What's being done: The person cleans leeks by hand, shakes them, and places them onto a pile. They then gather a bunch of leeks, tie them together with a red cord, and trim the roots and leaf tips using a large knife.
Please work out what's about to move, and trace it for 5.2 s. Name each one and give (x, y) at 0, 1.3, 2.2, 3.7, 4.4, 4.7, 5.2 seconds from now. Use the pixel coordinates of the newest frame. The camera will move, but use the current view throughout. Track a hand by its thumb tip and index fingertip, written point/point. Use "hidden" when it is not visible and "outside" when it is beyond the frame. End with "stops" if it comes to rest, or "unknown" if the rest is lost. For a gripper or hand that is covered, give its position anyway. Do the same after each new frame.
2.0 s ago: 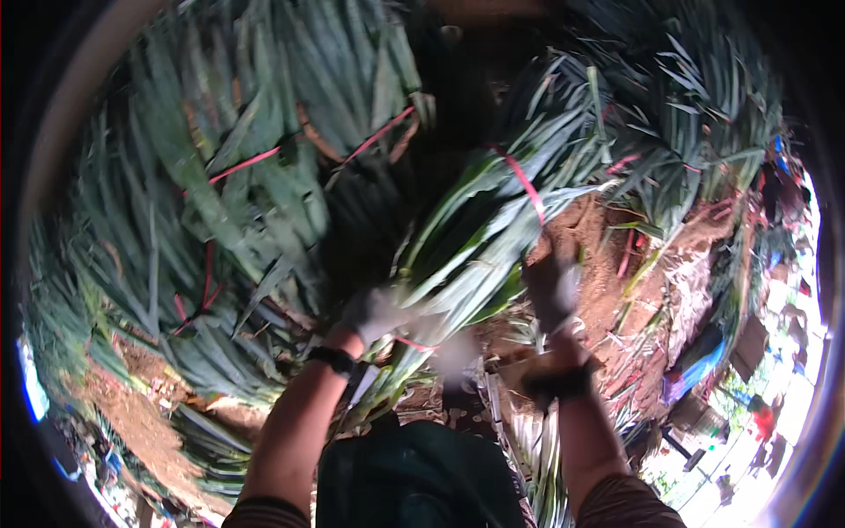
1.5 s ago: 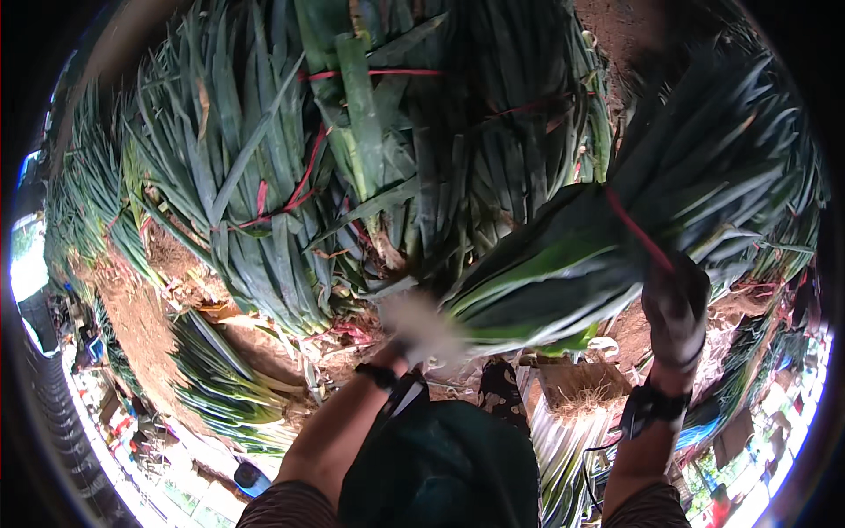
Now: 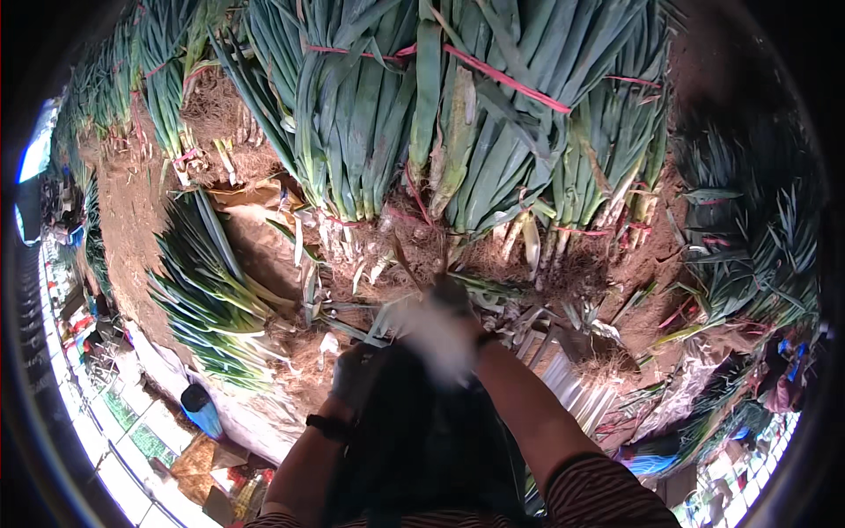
large leek bundle: (491, 116) (491, 116) (491, 116) (475, 128) (468, 166) (467, 173) (461, 185)
left hand: (386, 355)/(378, 355) (337, 361)/(340, 355) (335, 303)/(336, 285) (393, 260)/(392, 260) (414, 282)/(415, 273) (402, 275)/(405, 271) (404, 263)/(410, 257)
right hand: (429, 291)/(430, 277) (368, 389)/(366, 374) (404, 336)/(408, 319) (440, 236)/(447, 221) (424, 280)/(424, 271) (430, 283)/(427, 271) (432, 283)/(432, 274)

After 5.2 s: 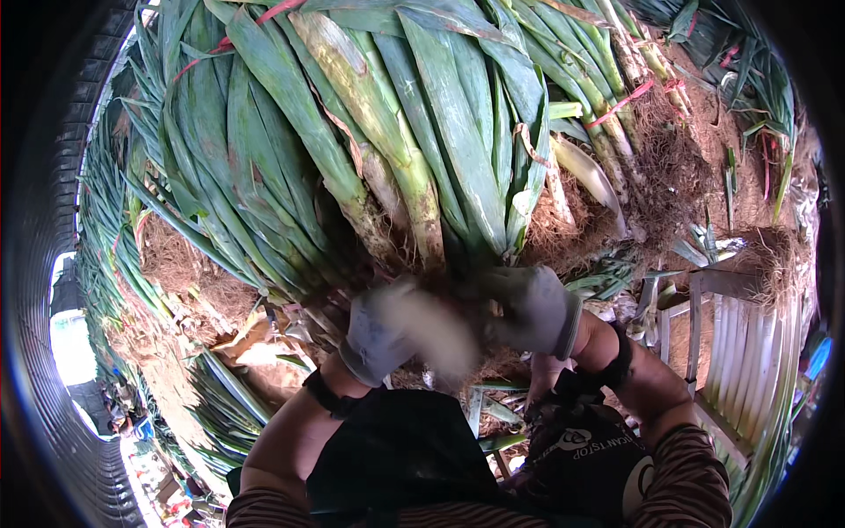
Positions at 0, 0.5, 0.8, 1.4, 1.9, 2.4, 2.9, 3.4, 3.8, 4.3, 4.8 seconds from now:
large leek bundle: (409, 125) (407, 124) (417, 129) (430, 143) (429, 163) (415, 129) stops
large knife: hidden hidden hidden hidden hidden (628, 386) (630, 338) (565, 392) (539, 378) (527, 346) (517, 334)
bunch of red cords: hidden hidden hidden hidden (467, 315) (442, 321) (458, 330) (445, 336) (461, 359) (451, 367) (464, 353)
left hand: (425, 314)/(425, 298) (390, 305)/(409, 297) (405, 339)/(413, 333) (414, 366)/(408, 365) (434, 321)/(424, 313) (416, 359)/(404, 343) (424, 360)/(413, 353) (419, 349)/(428, 354) (436, 384)/(446, 385) (419, 394)/(427, 391) (435, 394)/(440, 392)
right hand: (477, 319)/(472, 303) (419, 339)/(434, 322) (433, 345)/(433, 324) (446, 341)/(430, 313) (615, 381)/(614, 381) (608, 397)/(618, 389) (604, 403)/(604, 396) (598, 459)/(593, 452) (578, 446)/(577, 435) (586, 412)/(588, 400) (567, 407)/(560, 408)

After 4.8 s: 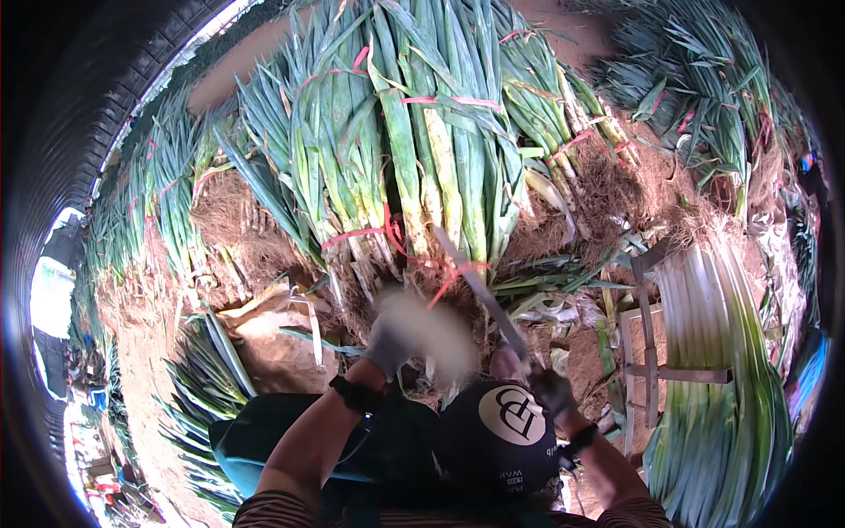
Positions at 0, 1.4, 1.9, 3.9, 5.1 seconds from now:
large knife: (491, 306) (508, 204) (508, 189) (486, 178) (486, 275)
bunch of red cords: (452, 277) (386, 172) (380, 165) (399, 247) (362, 237)
left hand: (425, 317)/(429, 321) (380, 133)/(382, 119) (394, 129)/(394, 128) (382, 243)/(386, 230) (352, 196)/(360, 211)
right hand: (534, 375)/(529, 380) (569, 306)/(567, 303) (578, 286)/(576, 283) (555, 380)/(559, 368) (534, 403)/(536, 385)

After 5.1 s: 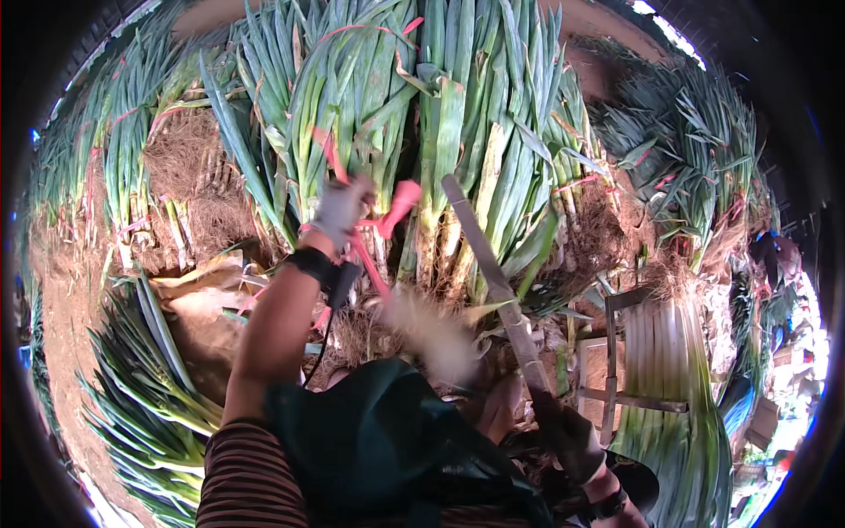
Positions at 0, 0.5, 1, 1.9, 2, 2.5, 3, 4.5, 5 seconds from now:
large knife: (504, 297) (527, 270) (446, 336) (426, 312) (428, 310) (429, 312) (385, 302) (475, 134) (444, 124)
bunch of red cords: (367, 224) (430, 255) (343, 204) (342, 231) (346, 228) (347, 233) (343, 245) (254, 120) (393, 53)
left hand: (368, 175)/(370, 194) (396, 240)/(416, 226) (348, 168)/(357, 179) (327, 238)/(325, 211) (331, 236)/(327, 211) (339, 234)/(337, 227) (338, 230)/(338, 235) (253, 69)/(267, 57) (377, 36)/(385, 27)
right hand: (544, 425)/(540, 408) (550, 410)/(538, 400) (503, 421)/(492, 419) (470, 407)/(465, 403) (462, 404)/(459, 397) (477, 393)/(471, 399) (419, 408)/(418, 393) (515, 248)/(495, 251) (485, 191)/(456, 200)

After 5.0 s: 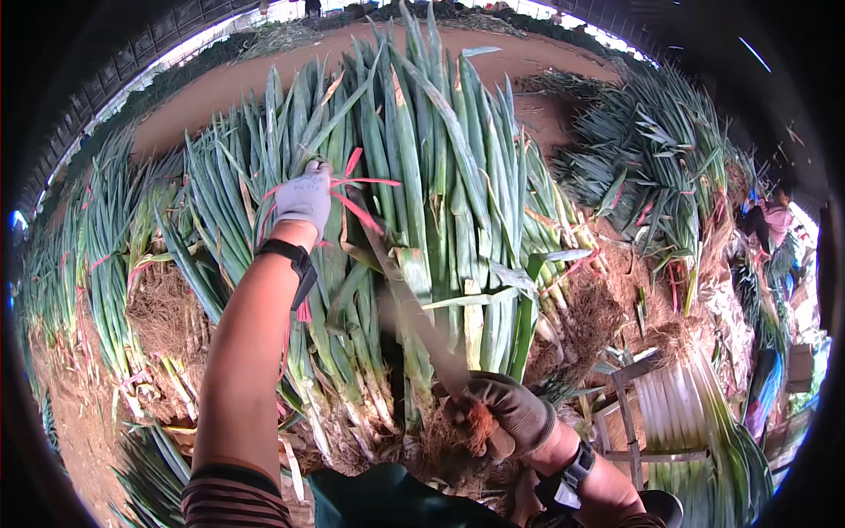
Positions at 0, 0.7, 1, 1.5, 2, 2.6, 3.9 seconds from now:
large knife: (412, 310) (407, 280) (532, 395) (599, 441) (677, 400) (666, 360) (617, 382)
bunch of red cords: (341, 191) (319, 193) (284, 208) (267, 264) (249, 352) (405, 415) (544, 339)
left hand: (319, 176)/(325, 160) (323, 192)/(312, 184) (289, 182)/(292, 181) unknown
right hand: (469, 385)/(442, 389) (429, 348)/(434, 344) (605, 494)/(584, 483) (652, 515)/(636, 498) (665, 517)/(673, 483) (661, 475)/(660, 459) (607, 465)/(602, 462)

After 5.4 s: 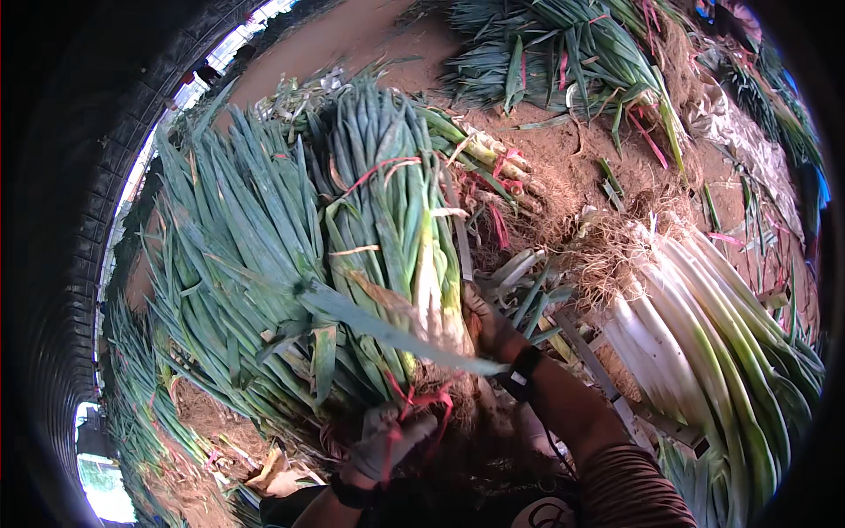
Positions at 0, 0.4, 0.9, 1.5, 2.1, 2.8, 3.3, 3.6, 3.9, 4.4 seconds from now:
large knife: (462, 244) (409, 163) (382, 234) (536, 286) (592, 376) hidden hidden hidden hidden hidden
bunch of red cords: (403, 416) (403, 421) (402, 427) (446, 338) (459, 342) (511, 335) (487, 341) (481, 341) (478, 352) (499, 340)
small tied leek bundle: (396, 238) (390, 248) (405, 222) (404, 227) (416, 230) stops
left hand: (419, 421)/(418, 407) (491, 400)/(486, 390) (434, 433)/(431, 416) (422, 339)/(437, 301) (455, 321)/(453, 309) (517, 336)/(501, 339) (517, 351)/(500, 357) (496, 358)/(489, 361) (482, 342)/(487, 347) (507, 360)/(499, 362)
right hand: (470, 287)/(446, 287) (451, 297)/(446, 280) (441, 365)/(435, 343) (546, 406)/(542, 392) (581, 398)/(589, 399) (546, 374)/(546, 362) (509, 344)/(501, 338) (512, 341)/(510, 341) (504, 454)/(497, 443) (511, 363)/(512, 355)

